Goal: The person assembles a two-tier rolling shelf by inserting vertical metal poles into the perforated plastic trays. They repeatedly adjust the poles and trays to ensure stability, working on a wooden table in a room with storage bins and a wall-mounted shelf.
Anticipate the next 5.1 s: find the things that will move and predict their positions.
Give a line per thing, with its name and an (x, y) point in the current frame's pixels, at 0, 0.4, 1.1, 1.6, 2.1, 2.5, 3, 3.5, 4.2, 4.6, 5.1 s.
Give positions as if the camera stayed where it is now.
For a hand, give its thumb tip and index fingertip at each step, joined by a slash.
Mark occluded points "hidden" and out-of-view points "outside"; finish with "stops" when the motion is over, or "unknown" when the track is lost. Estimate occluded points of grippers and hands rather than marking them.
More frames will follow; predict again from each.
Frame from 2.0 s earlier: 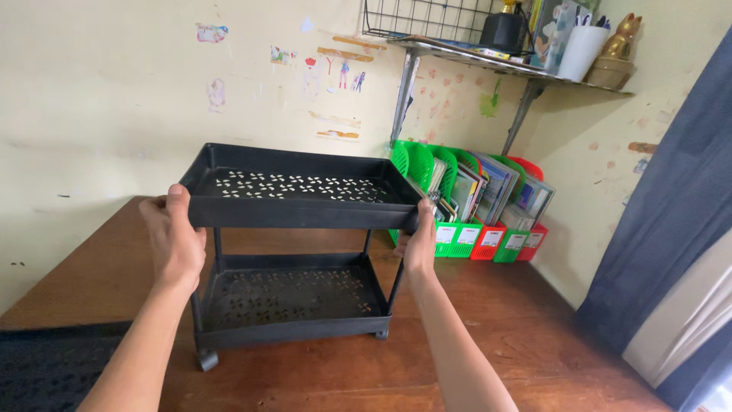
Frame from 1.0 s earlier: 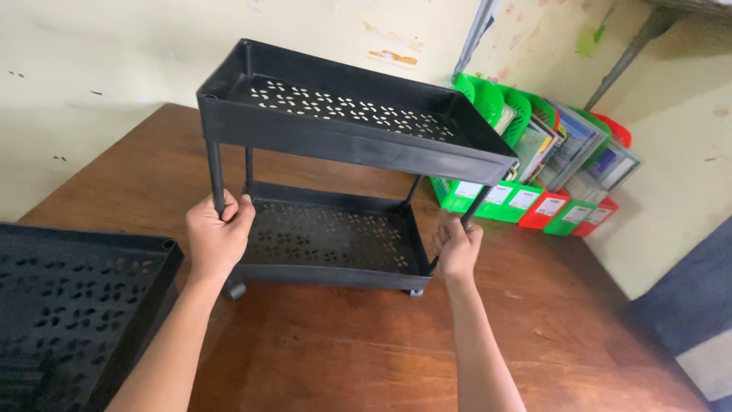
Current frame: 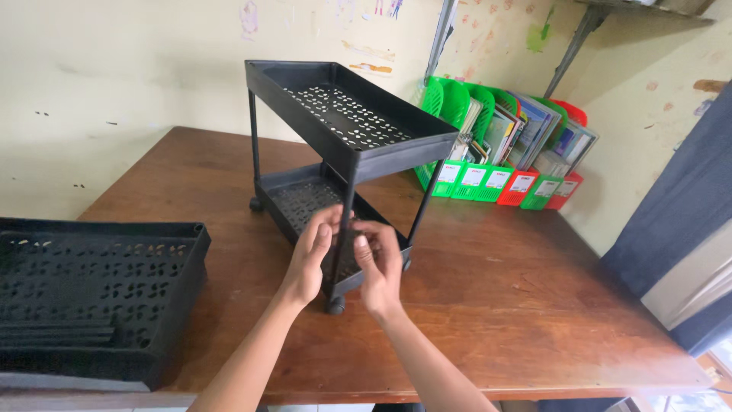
black two-tier rolling cart: (341, 177) (340, 177) (356, 169) (355, 169) (338, 176) (358, 175) (357, 177) (353, 174) (356, 176) (379, 178) (372, 179)
left hand: (323, 227)/(343, 207) (307, 191)/(310, 213) (316, 179)/(317, 202) (316, 179)/(317, 193) (375, 233)/(363, 207) (304, 206)/(323, 222) (277, 175)/(272, 198) (270, 177)/(265, 199) (270, 181)/(269, 202) (342, 228)/(330, 208) (326, 193)/(341, 208)
right hand: (361, 242)/(359, 235) (404, 180)/(405, 195) (419, 172)/(413, 185) (414, 168)/(416, 188) (370, 189)/(361, 197) (437, 193)/(448, 190) (458, 179)/(459, 202) (450, 187)/(453, 209) (453, 188)/(451, 205) (422, 209)/(417, 222) (439, 191)/(451, 194)

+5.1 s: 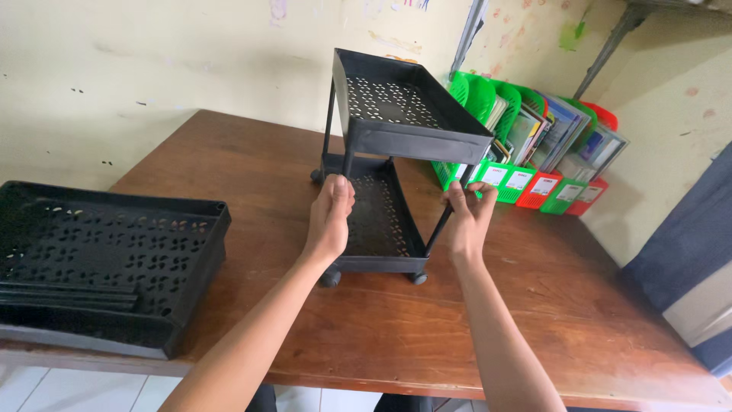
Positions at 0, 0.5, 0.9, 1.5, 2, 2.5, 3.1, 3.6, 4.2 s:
black two-tier rolling cart: (387, 166) (385, 158) (382, 164) (380, 164) (396, 163) (410, 168) (378, 162) (383, 161) (374, 168)
left hand: (339, 178)/(353, 194) (326, 166)/(335, 190) (322, 164)/(330, 189) (321, 166)/(331, 187) (313, 175)/(309, 164) (312, 186)/(322, 193) (276, 189)/(280, 202) (283, 192)/(284, 186) (199, 229)/(200, 214)
right hand: (454, 183)/(467, 187) (439, 174)/(431, 183) (433, 179)/(431, 195) (430, 176)/(426, 195) (386, 195)/(379, 208) (469, 210)/(503, 209) (452, 208)/(447, 231) (452, 209)/(448, 225) (291, 226)/(289, 212)

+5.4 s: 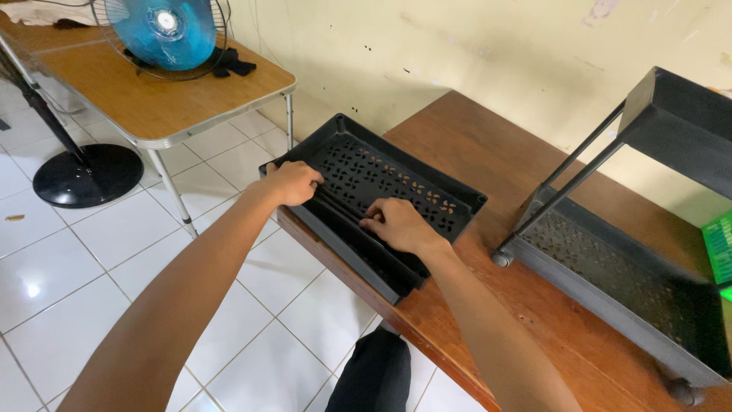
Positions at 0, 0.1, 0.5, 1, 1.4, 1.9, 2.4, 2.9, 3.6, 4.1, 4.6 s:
black two-tier rolling cart: (646, 229) (646, 229) (646, 229) (646, 229) (646, 229) (646, 229) (646, 229) (646, 229) (646, 229) (646, 229) (659, 240)
black metal pole: (341, 206) (342, 204) (376, 182) (530, 218) (667, 299) (723, 334) outside outside outside outside outside
left hand: (313, 186)/(321, 183) (313, 187)/(321, 183) (343, 176)/(336, 167) (462, 191)/(469, 180) (592, 255)/(599, 245) (623, 282)/(632, 272) (654, 323)/(653, 307) outside outside outside outside
right hand: (364, 222)/(372, 216) (365, 221)/(373, 217) (412, 195)/(417, 190) (598, 253)/(604, 242) outside outside outside outside outside outside outside

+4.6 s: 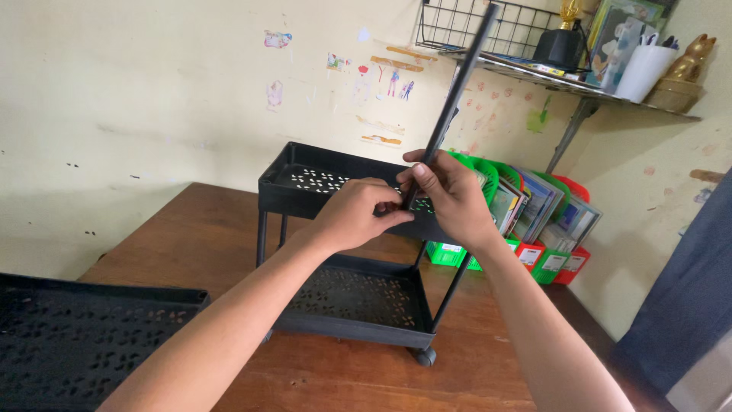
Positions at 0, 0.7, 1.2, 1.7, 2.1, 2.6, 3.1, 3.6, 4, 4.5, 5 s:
black two-tier rolling cart: (360, 246) (324, 240) (319, 252) (326, 252) (322, 255) (324, 256) (331, 246) (332, 241) (328, 242) (332, 236) (338, 233)
black metal pole: (451, 105) (486, 115) (437, 126) (420, 132) (413, 134) (415, 139) (404, 140) (409, 120) (409, 109) (408, 117) (403, 121)
left hand: (409, 219)/(400, 209) (358, 194)/(364, 197) (321, 184)/(318, 195) (375, 248)/(370, 230) (376, 236)/(379, 227) (377, 238)/(375, 233) (377, 234)/(374, 232) (382, 245)/(375, 230) (384, 233)/(373, 232) (381, 239)/(369, 242) (356, 218)/(346, 223)
right hand: (417, 169)/(408, 161) (459, 160)/(445, 161) (418, 169)/(401, 170) (397, 171)/(382, 177) (398, 171)/(380, 174) (412, 127)/(394, 172) (382, 138)/(397, 176) (381, 144)/(392, 178) (416, 110)/(403, 129) (392, 90)/(412, 133) (386, 94)/(395, 132)

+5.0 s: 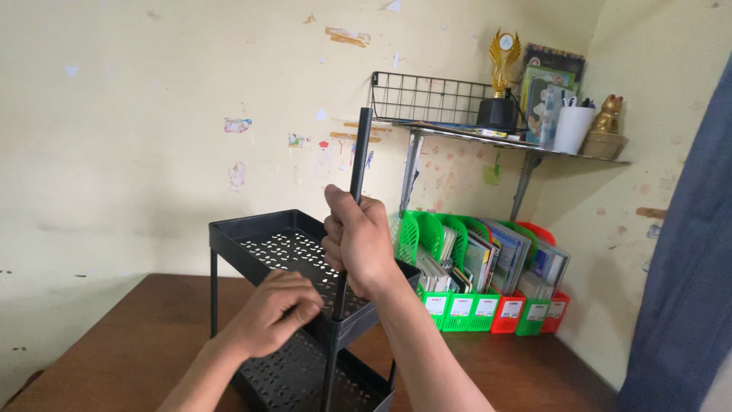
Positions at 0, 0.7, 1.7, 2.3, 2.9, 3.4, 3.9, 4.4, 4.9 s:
black two-tier rolling cart: (307, 320) (315, 325) (308, 309) (304, 312) (297, 324) (291, 322) (292, 322) (287, 324) (291, 317)
left hand: (319, 310)/(311, 314) (304, 281)/(288, 302) (302, 270)/(280, 286) (296, 269)/(281, 291) (290, 269)/(281, 289) (292, 271)/(281, 290) (289, 268)/(280, 288) (289, 268)/(285, 284) (290, 266)/(281, 289)
right hand: (333, 190)/(346, 225) (394, 107)/(351, 144) (378, 91)/(360, 151) (381, 94)/(360, 150) (355, 190)/(325, 226) (298, 252)/(341, 260) (308, 245)/(333, 264) (319, 221)/(336, 246) (346, 150)/(339, 205)

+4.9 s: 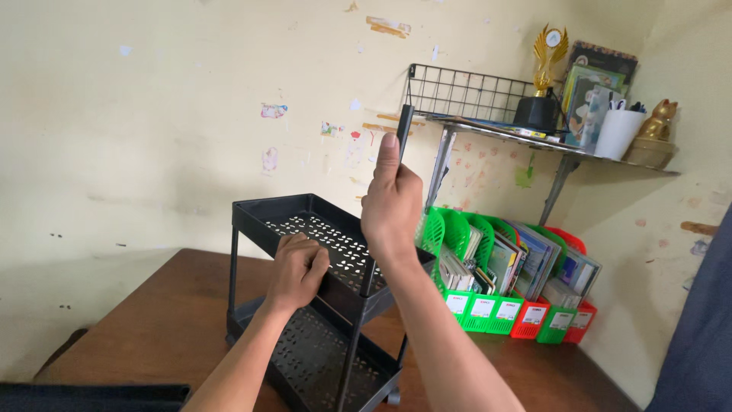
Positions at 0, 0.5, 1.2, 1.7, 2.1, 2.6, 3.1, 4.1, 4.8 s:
black two-tier rolling cart: (323, 300) (324, 299) (319, 296) (316, 298) (317, 301) (304, 296) (340, 310) (331, 306) (340, 313)
black metal pole: (385, 200) (384, 211) (381, 210) (382, 209) (381, 205) (382, 191) (332, 186) (286, 169) (258, 158)
left hand: (324, 250)/(314, 272) (329, 262)/(317, 275) (325, 258)/(313, 276) (321, 252)/(313, 270) (321, 258)/(315, 272) (359, 280)/(334, 240) (328, 262)/(326, 264) (282, 251)/(285, 236) (311, 272)/(296, 272)
right hand: (393, 139)/(380, 193) (393, 145)/(394, 192) (413, 92)/(390, 141) (420, 90)/(393, 144) (418, 86)/(403, 136) (396, 225)/(400, 220) (409, 269)/(406, 261) (376, 281)/(381, 274) (348, 271)/(343, 254)

